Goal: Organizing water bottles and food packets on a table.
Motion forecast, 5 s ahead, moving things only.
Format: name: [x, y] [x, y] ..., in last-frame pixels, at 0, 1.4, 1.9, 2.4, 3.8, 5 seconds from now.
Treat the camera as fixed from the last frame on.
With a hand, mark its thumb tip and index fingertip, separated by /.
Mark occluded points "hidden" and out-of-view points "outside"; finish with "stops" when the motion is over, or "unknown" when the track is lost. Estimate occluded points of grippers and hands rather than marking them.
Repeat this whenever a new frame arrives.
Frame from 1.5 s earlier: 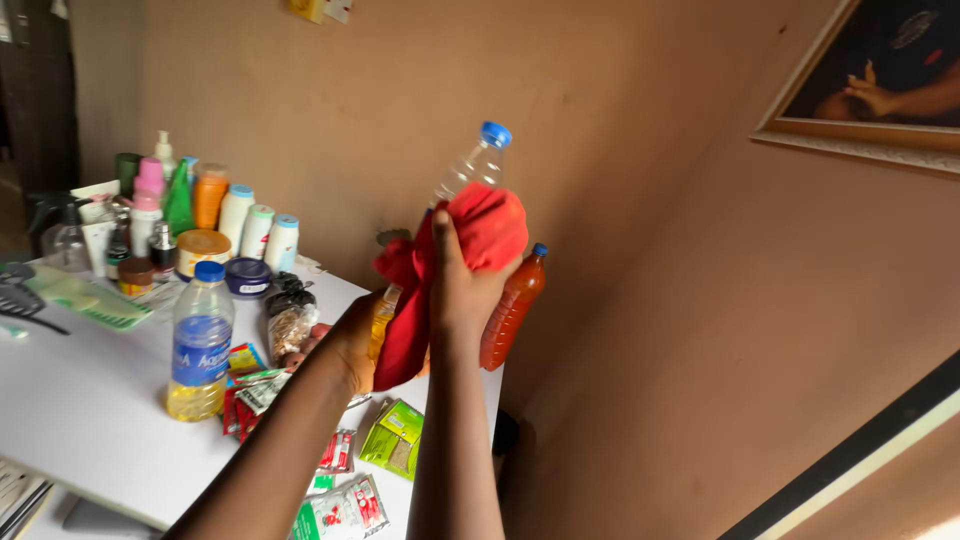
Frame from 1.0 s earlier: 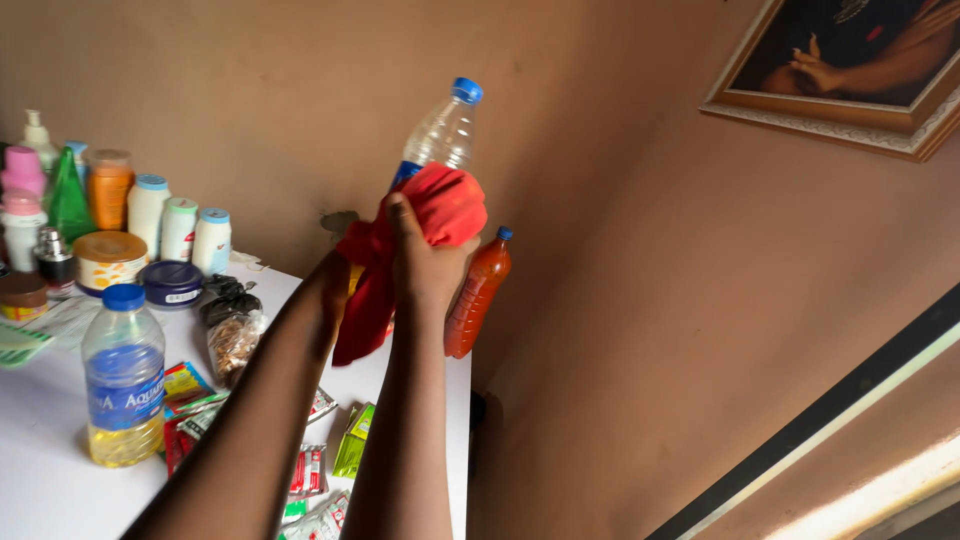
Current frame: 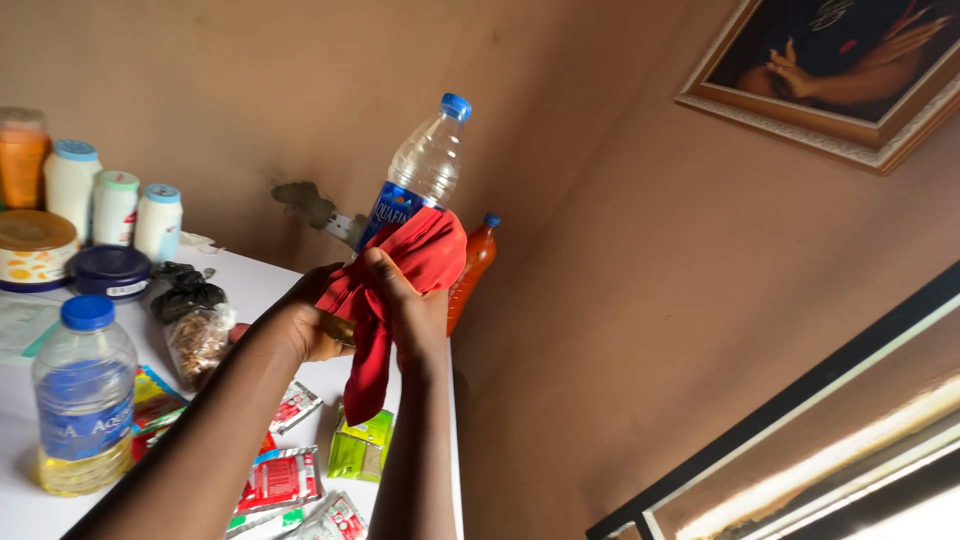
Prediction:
clear Aquafina bottle with yellow oil: [402, 214] [381, 256] [385, 286] [403, 299] stops
red cloth: [393, 285] [391, 362] [392, 376] [434, 341] [467, 343] [440, 350]
left hand: [370, 262]/[384, 286] [399, 273]/[375, 247] [405, 299]/[382, 272] [412, 320]/[389, 285] [419, 310]/[391, 289] [413, 310]/[387, 284]
right hand: [378, 254]/[384, 242] [418, 317]/[405, 314] [417, 340]/[421, 336] [444, 308]/[443, 305] [469, 326]/[469, 334] [434, 344]/[436, 338]

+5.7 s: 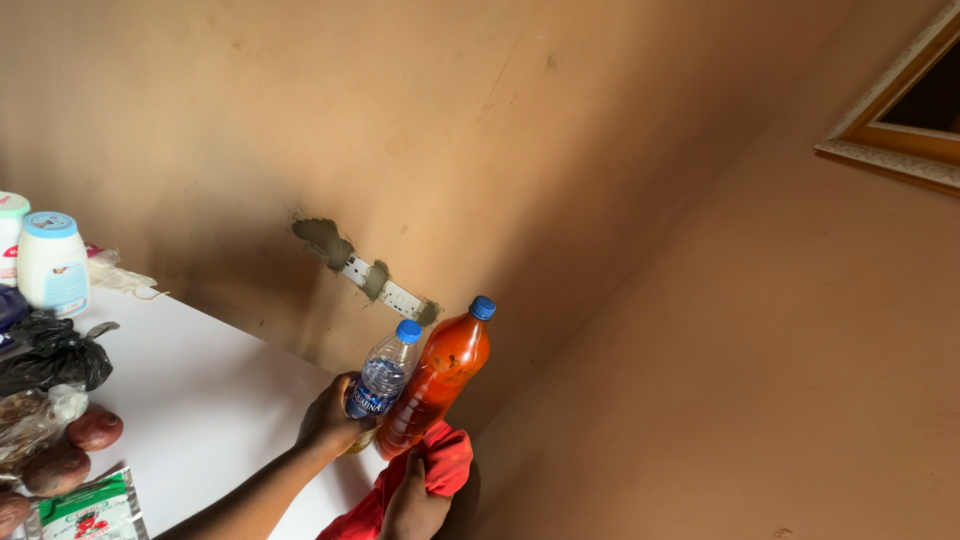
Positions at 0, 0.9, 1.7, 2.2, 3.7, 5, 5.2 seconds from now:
clear Aquafina bottle with yellow oil: [374, 390] [379, 391] [382, 396] [379, 397] [374, 390] [393, 389] [393, 389]
red cloth: [420, 472] [417, 460] [425, 456] [440, 438] [416, 454] [456, 452] [448, 454]
left hand: [382, 421]/[360, 378] [372, 429]/[359, 384] [362, 429]/[350, 391] [351, 428]/[357, 389] [349, 428]/[350, 382] [334, 412]/[340, 370] [340, 401]/[338, 373]
right hand: [420, 453]/[428, 445] [423, 438]/[432, 436] [435, 432]/[444, 431] [449, 416]/[458, 421] [424, 429]/[437, 428] [460, 431]/[479, 426] [450, 427]/[474, 424]

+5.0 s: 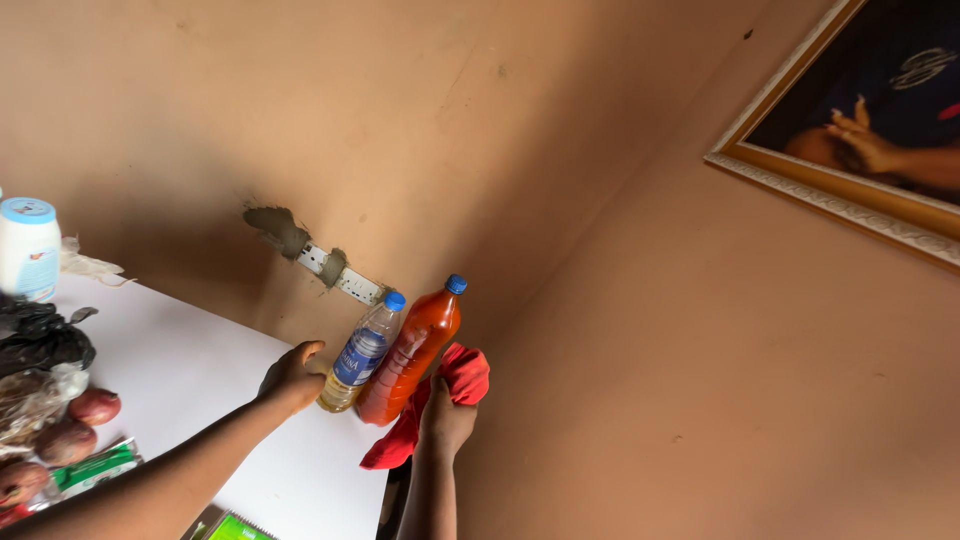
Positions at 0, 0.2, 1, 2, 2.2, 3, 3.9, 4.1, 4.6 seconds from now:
red cloth: [438, 395] [431, 396] [334, 440] outside outside outside outside [79, 432] [107, 463]
left hand: [316, 379]/[317, 341] [323, 367]/[317, 343] [283, 387]/[289, 379] [118, 523]/[139, 480] outside/[23, 486] outside outside/[22, 333] [29, 407]/[104, 420] outside
right hand: [441, 376]/[454, 373] [433, 372]/[450, 371] [327, 400]/[350, 382] [212, 462]/[158, 462] [174, 502]/[177, 492] [42, 491]/[86, 475] outside/[18, 363] [37, 428]/[97, 380] [91, 426]/[159, 401]

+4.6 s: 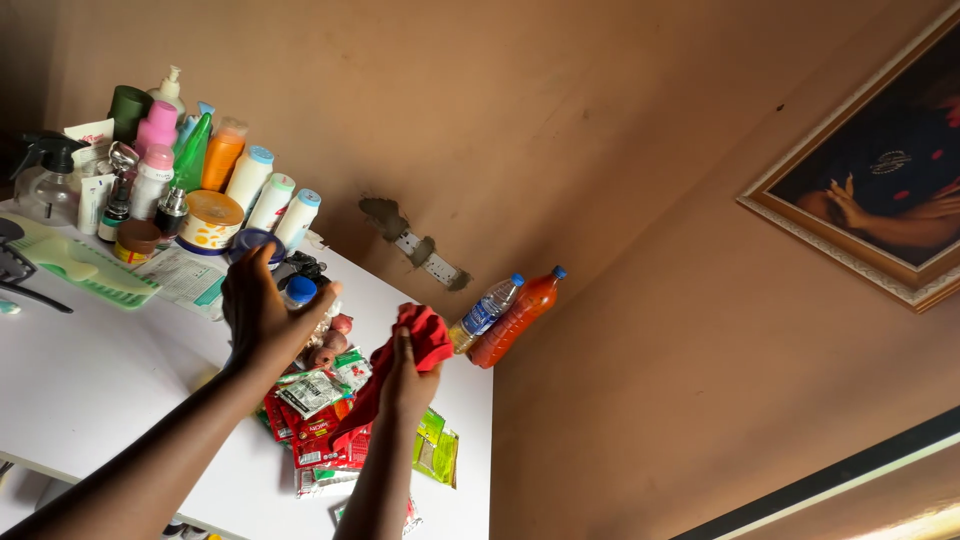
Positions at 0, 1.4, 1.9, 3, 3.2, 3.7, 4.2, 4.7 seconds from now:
clear Aquafina bottle with yellow oil: [270, 333] [381, 291] [413, 373] [501, 438] [493, 440] [508, 459] [481, 433] [481, 438]
red cloth: [405, 353] [460, 355] [504, 339] [563, 396] [570, 402] [599, 415] [589, 413] [604, 421]
left hand: [334, 288]/[271, 242] [439, 263]/[384, 224] [487, 344]/[473, 309] [568, 384]/[549, 357] [534, 359]/[544, 360] [571, 464]/[565, 387] [522, 411]/[531, 363] [519, 413]/[537, 362]
right hand: [407, 328]/[424, 323] [464, 322]/[478, 315] [501, 293]/[582, 285] [577, 354]/[625, 390] [569, 362]/[622, 392] [603, 380]/[598, 366] [613, 372]/[612, 368] [633, 376]/[627, 372]

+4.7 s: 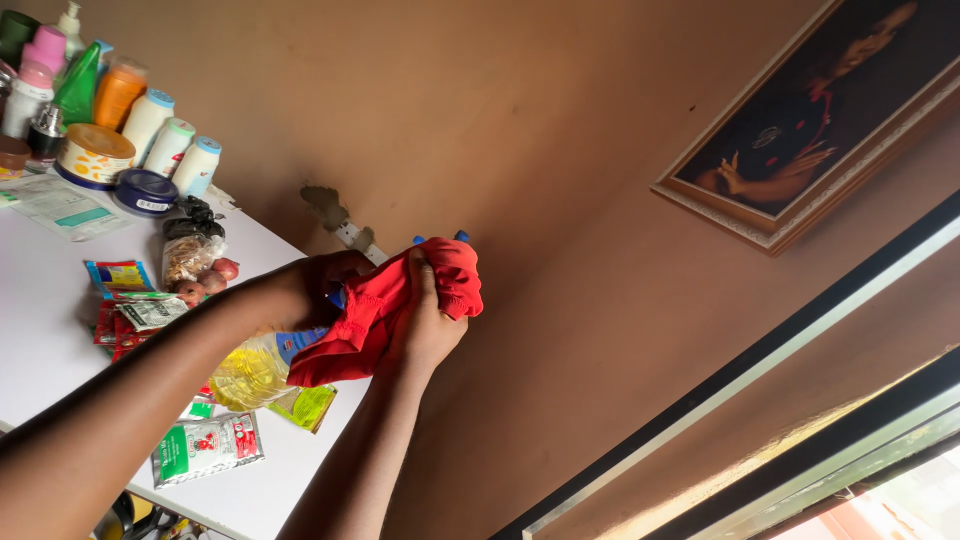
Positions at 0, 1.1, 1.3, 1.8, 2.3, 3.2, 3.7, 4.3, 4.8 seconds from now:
clear Aquafina bottle with yellow oil: [305, 343] [310, 338] [305, 350] [309, 312] [334, 288] [335, 293] [378, 296] [366, 248] [366, 222]
red cloth: [396, 303] [394, 304] [401, 316] [387, 306] [348, 294] [347, 300] [376, 310] [377, 281] [349, 264]
left hand: [348, 324]/[377, 278] [349, 317]/[382, 272] [339, 335]/[385, 283] [332, 335]/[351, 288] [343, 265]/[363, 258] [335, 270]/[342, 295] [363, 294]/[384, 278] [379, 240]/[393, 246] [374, 206]/[384, 217]
right hand: [424, 256]/[426, 259] [417, 261]/[422, 262] [410, 268]/[414, 267] [418, 257]/[421, 261] [370, 257]/[373, 245] [342, 260]/[387, 281] [398, 281]/[410, 294] [405, 262]/[426, 279] [381, 239]/[403, 252]

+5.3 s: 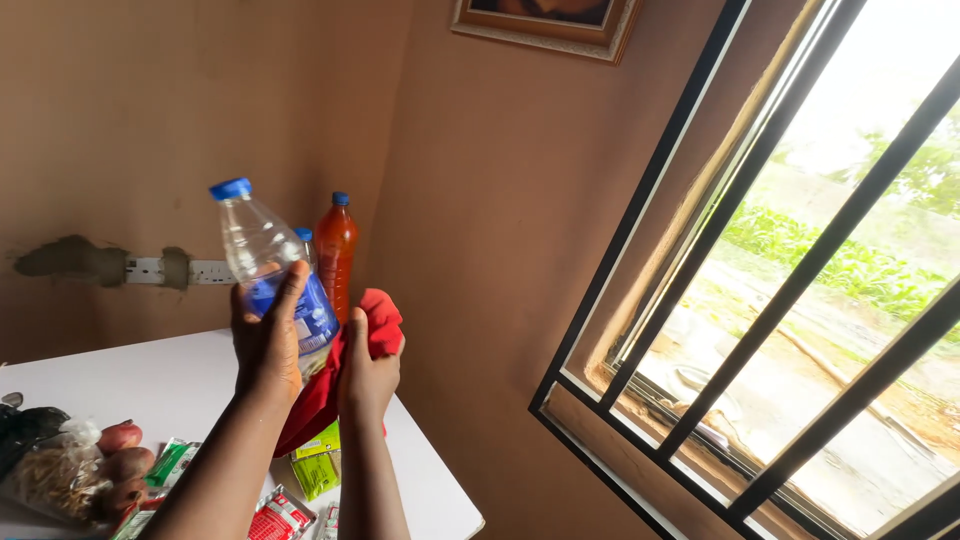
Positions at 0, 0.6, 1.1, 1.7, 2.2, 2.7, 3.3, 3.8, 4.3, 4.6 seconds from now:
clear Aquafina bottle with yellow oil: [286, 305] [319, 300] [322, 296] [304, 290] [300, 272] [269, 264] [293, 255] [306, 256] [274, 262] [279, 262]
red cloth: [348, 357] [379, 363] [373, 366] [383, 354] [350, 332] [335, 328] [324, 302] [338, 332] [288, 308] [285, 319]
left hand: [300, 270]/[276, 265] [367, 325]/[335, 314] [366, 327]/[339, 299] [354, 326]/[333, 299] [331, 299]/[329, 286] [291, 292]/[306, 289] [305, 273]/[287, 272] [284, 268]/[304, 271] [241, 284]/[269, 295] [238, 296]/[263, 299]
right hand: [357, 312]/[371, 312] [384, 337]/[404, 338] [384, 333]/[401, 340] [381, 333]/[401, 320] [377, 276]/[373, 275] [344, 269]/[329, 279] [325, 276]/[332, 269] [347, 274]/[333, 275] [274, 285]/[305, 268] [276, 288]/[315, 275]

